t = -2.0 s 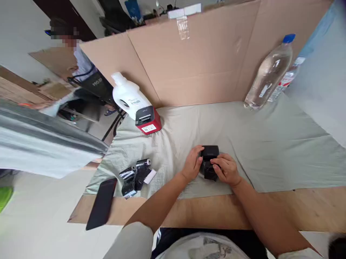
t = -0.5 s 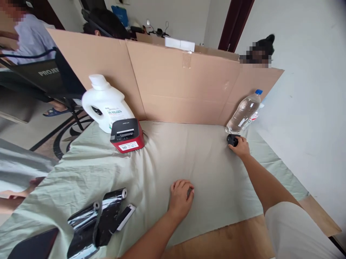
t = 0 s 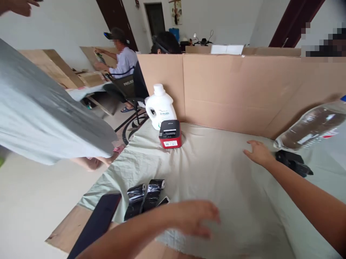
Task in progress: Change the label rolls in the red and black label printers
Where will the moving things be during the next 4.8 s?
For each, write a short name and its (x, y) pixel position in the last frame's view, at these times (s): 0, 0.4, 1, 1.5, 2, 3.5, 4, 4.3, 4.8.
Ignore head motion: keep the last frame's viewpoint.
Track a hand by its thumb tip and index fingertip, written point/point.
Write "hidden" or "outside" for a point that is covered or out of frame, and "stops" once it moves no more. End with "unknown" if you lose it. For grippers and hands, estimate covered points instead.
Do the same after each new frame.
red label printer with black lid: (170, 135) (170, 135) (220, 162) (237, 201) stops
narrow crinkled black label roll: hidden hidden hidden hidden hidden hidden (206, 208) (170, 188) (172, 186)
left hand: (212, 233)/(222, 222) (156, 130)/(158, 131) (212, 162)/(206, 153) (228, 220)/(218, 194) (224, 205)/(219, 186) (237, 198)/(235, 193) (212, 204)/(211, 191) (176, 186)/(177, 177) (157, 195)/(161, 185)
right hand: (243, 150)/(246, 143) (175, 145)/(180, 132) (234, 186)/(233, 166) outside/(267, 229) (266, 226)/(263, 207) (259, 229)/(257, 205) (258, 228)/(256, 206) stops

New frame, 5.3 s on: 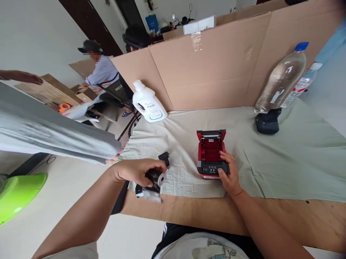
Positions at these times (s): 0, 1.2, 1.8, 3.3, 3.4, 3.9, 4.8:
red label printer with black lid: (211, 157) (212, 155) (213, 156) (210, 160) (205, 157) (164, 121) (160, 123)
wide glossy black label roll: (152, 183) (211, 157) hidden hidden hidden hidden hidden
left hand: (150, 186)/(162, 178) (204, 142)/(208, 138) (200, 166)/(206, 156) (195, 156)/(196, 147) (192, 152)/(195, 146) (157, 116)/(161, 116) (216, 158)/(218, 149)
right hand: (219, 168)/(220, 157) (216, 176)/(213, 173) (214, 176)/(214, 172) (227, 163)/(222, 150) (223, 165)/(220, 152) (211, 168)/(209, 160) (210, 173)/(208, 175)

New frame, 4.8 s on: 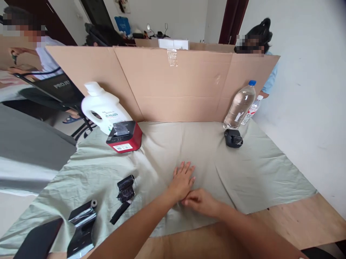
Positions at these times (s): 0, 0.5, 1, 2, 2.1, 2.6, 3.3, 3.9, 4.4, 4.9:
small black label printer: (234, 139) (231, 136) (185, 180) (186, 187) (185, 186) (186, 186) (186, 186) (184, 184) (187, 179) (189, 179)
left hand: (192, 177)/(194, 167) (193, 191)/(194, 178) (175, 180)/(178, 170) (176, 183)/(180, 167) (176, 184)/(180, 167) (176, 184)/(181, 166) (176, 183)/(179, 166) (176, 183)/(180, 168) (182, 179)/(186, 179) (189, 176)/(189, 175)
right hand: (185, 199)/(183, 201) (224, 142)/(233, 131) (183, 191)/(190, 173) (189, 189)/(195, 172) (189, 189)/(195, 172) (189, 189)/(195, 171) (191, 185)/(196, 174) (192, 170)/(192, 169) (197, 176)/(194, 166) (197, 176)/(193, 168)

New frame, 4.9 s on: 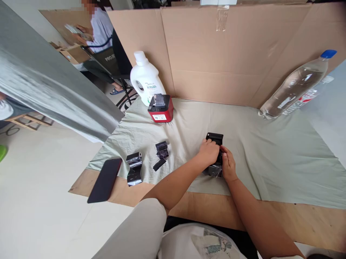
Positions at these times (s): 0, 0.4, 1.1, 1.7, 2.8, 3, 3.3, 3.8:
narrow crinkled black label roll: (162, 150) (162, 150) (162, 150) (190, 163) (212, 158) (212, 158) hidden hidden
narrow glossy black label roll: (215, 163) (215, 158) (150, 162) hidden (150, 161) stops
left hand: (216, 152)/(216, 152) (214, 154)/(216, 148) (152, 151)/(154, 148) (188, 158)/(193, 150) (212, 144)/(212, 135) (211, 146)/(211, 136) (208, 161)/(212, 154) (206, 162)/(209, 154)

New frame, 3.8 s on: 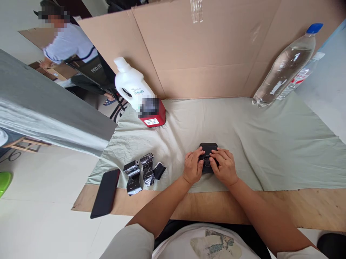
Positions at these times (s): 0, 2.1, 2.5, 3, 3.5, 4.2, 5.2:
small black label printer: (208, 157) (267, 118) stops
red label printer with black lid: (152, 114) (160, 115) (204, 129) (212, 145) stops
left hand: (202, 161)/(204, 153) (148, 113)/(150, 109) (192, 133)/(190, 126) (200, 157)/(196, 146) (199, 150)/(200, 135) (198, 152)/(202, 137) (211, 145)/(213, 143)
right hand: (210, 159)/(209, 156) (167, 125)/(168, 110) (210, 147)/(218, 131) (218, 171)/(230, 155) (219, 149)/(220, 138) (217, 153)/(218, 143) (223, 156)/(224, 140)

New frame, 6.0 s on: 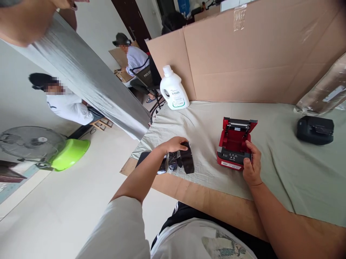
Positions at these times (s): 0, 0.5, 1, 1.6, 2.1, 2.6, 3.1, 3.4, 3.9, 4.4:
wide glossy black label roll: (162, 168) (162, 168) (156, 171) (234, 150) (234, 149) (236, 148) hidden hidden hidden hidden
wide glossy black label roll: (186, 155) (175, 155) (185, 152) stops
left hand: (188, 149)/(190, 147) (177, 149)/(179, 143) (155, 163)/(158, 161) (232, 146)/(236, 140) (239, 139)/(237, 142) (229, 132)/(232, 122) (223, 154)/(226, 144) (223, 153)/(225, 145) (216, 139)/(217, 138) (220, 136)/(219, 132)
right hand: (246, 158)/(248, 144) (244, 158)/(247, 144) (243, 157)/(247, 144) (244, 157)/(251, 144) (242, 160)/(239, 155) (241, 161)/(242, 157) (238, 161)/(248, 147) (239, 157)/(244, 147) (259, 155)/(253, 146) (247, 153)/(246, 142)

